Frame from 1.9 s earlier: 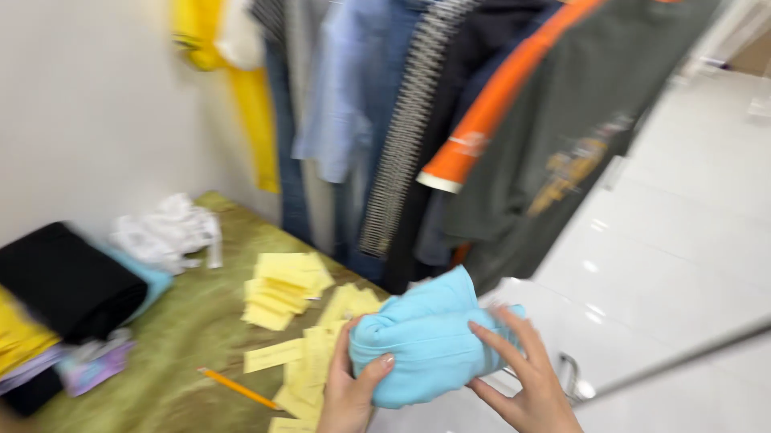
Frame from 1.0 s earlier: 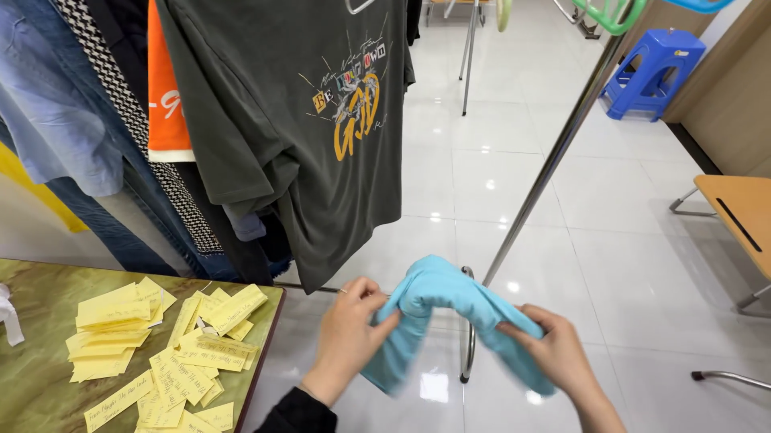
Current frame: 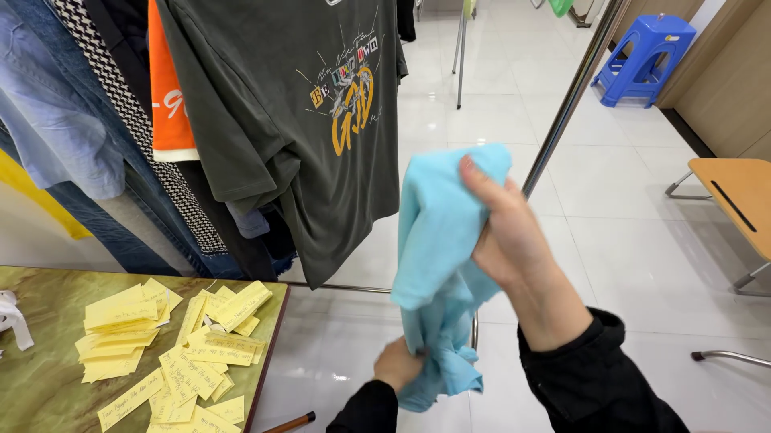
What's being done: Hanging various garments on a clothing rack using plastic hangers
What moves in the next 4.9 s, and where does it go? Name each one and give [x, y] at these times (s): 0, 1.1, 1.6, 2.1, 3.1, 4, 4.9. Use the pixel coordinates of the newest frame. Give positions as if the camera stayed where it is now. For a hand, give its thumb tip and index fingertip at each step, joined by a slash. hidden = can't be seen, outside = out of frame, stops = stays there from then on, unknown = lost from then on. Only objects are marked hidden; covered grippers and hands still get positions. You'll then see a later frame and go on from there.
light blue polo shirt: [443, 265] [426, 283] [465, 249] [421, 206] [340, 111] [358, 217] [444, 290]
silver wire hanger: hidden outside outside outside outside [485, 246] [520, 280]
left hand: [426, 355]/[409, 344] [399, 300]/[382, 264] [394, 310]/[388, 281] [337, 224]/[336, 223] [312, 92]/[322, 84] [332, 145]/[349, 131] [420, 224]/[403, 220]
right hand: [465, 162]/[455, 164] [427, 211]/[445, 222] [503, 152]/[516, 172] [469, 151]/[475, 163] outside [521, 304]/[501, 272] [548, 310]/[525, 279]

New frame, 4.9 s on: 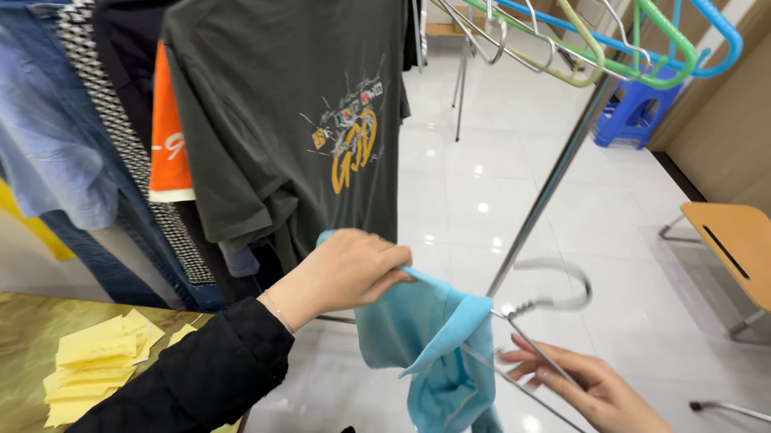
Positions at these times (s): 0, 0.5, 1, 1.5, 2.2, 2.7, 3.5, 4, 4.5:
light blue polo shirt: [434, 343] [426, 339] [419, 337] [464, 355] [406, 241] [338, 100] [318, 43] [294, 144] [294, 144]
silver wire hanger: [512, 337] [537, 296] [432, 271] [499, 297] [455, 238] [400, 4] outside hidden hidden
left hand: [412, 274]/[394, 269] [410, 278]/[406, 276] [318, 289]/[345, 276] [382, 282]/[397, 280] [407, 231]/[393, 226] [370, 112]/[382, 124] [348, 145]/[358, 137] [331, 263]/[364, 258] outside/[196, 407]
right hand: [541, 370]/[518, 334] [491, 366]/[499, 362] [513, 328]/[525, 324] [572, 339]/[563, 325] [493, 281]/[496, 275] [342, 150]/[352, 130] [341, 7]/[351, 16] [425, 232]/[419, 251] [349, 306]/[346, 315]

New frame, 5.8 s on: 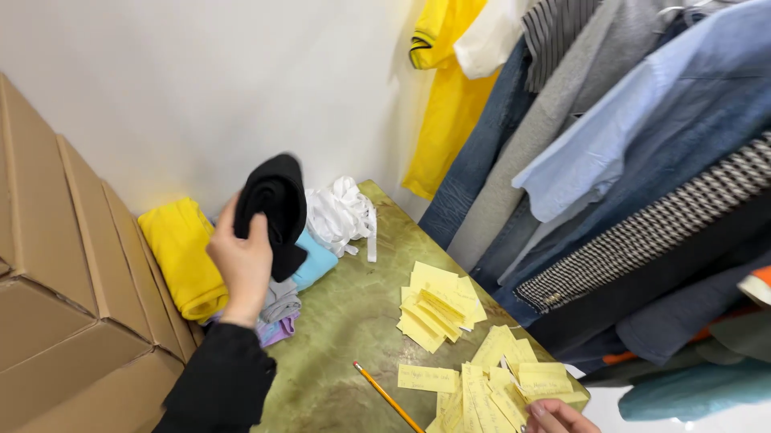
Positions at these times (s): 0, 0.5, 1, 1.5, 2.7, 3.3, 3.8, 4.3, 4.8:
black ribbed drawstring pants: [272, 210] outside outside outside outside outside outside outside outside
left hand: [254, 215]/[243, 192] [529, 369]/[545, 370] outside outside outside outside outside outside outside
right hand: [531, 408]/[524, 412] outside outside outside outside outside outside outside outside

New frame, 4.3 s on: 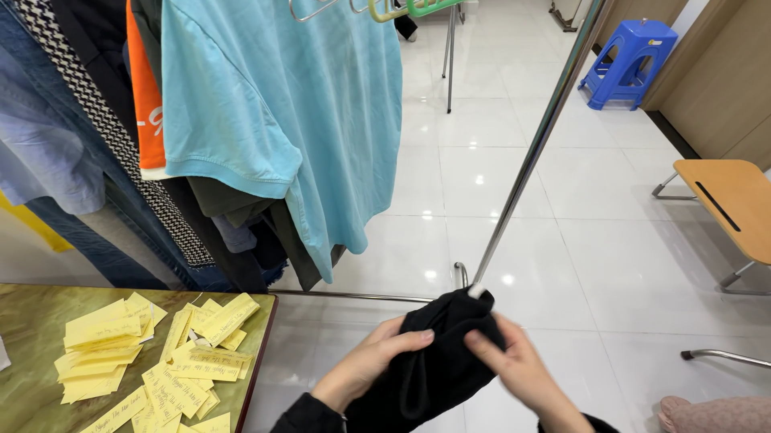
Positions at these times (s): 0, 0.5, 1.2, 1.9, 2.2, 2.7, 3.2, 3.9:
black ribbed drawstring pants: [434, 361] [478, 324] [458, 338] [456, 323] [458, 315] [338, 205] [303, 126] [335, 126]
left hand: [433, 333]/[439, 334] [380, 361]/[377, 315] [426, 346]/[442, 284] [417, 294]/[432, 297] [402, 338]/[401, 334] [306, 143]/[319, 134] [281, 71]/[287, 74] [314, 72]/[323, 70]
right hand: [469, 334]/[461, 321] [537, 271]/[528, 267] [514, 277]/[510, 272] [495, 269]/[492, 274] [504, 253]/[497, 255] [479, 104]/[462, 104] outside [407, 35]/[427, 69]

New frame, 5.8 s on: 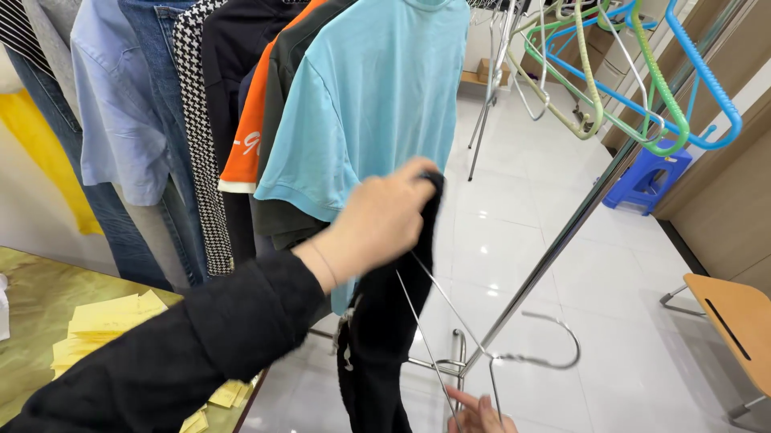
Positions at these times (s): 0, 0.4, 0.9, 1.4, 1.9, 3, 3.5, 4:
black ribbed drawstring pants: [385, 325] [416, 317] [415, 326] [417, 334] [401, 341] [430, 312] [452, 163] [422, 128]
silver wire hanger: [470, 355] [515, 336] [581, 321] [638, 254] [606, 262] [510, 298] [486, 109] outside
left hand: [408, 211]/[422, 203] [452, 270]/[491, 243] [447, 252]/[416, 242] [452, 219]/[418, 224] [435, 235]/[401, 239] [400, 221]/[387, 218] [435, 141]/[441, 140] [419, 79]/[444, 90]
right hand: [484, 386]/[441, 382] [524, 370]/[479, 352] [619, 372]/[522, 359] [460, 404]/[476, 365] [422, 424]/[424, 403] unknown

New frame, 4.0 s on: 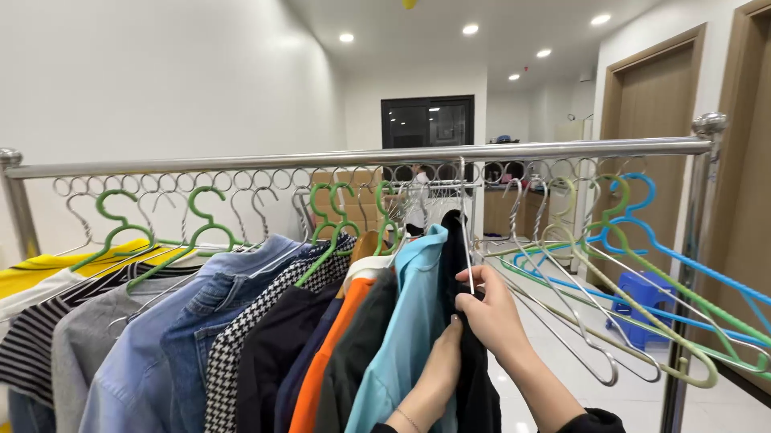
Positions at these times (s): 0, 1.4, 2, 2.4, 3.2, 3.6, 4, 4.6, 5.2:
black ribbed drawstring pants: [470, 361] outside stops
left hand: [456, 316]/[478, 317] outside unknown
right hand: [465, 301]/[460, 281] outside outside outside outside outside outside outside outside

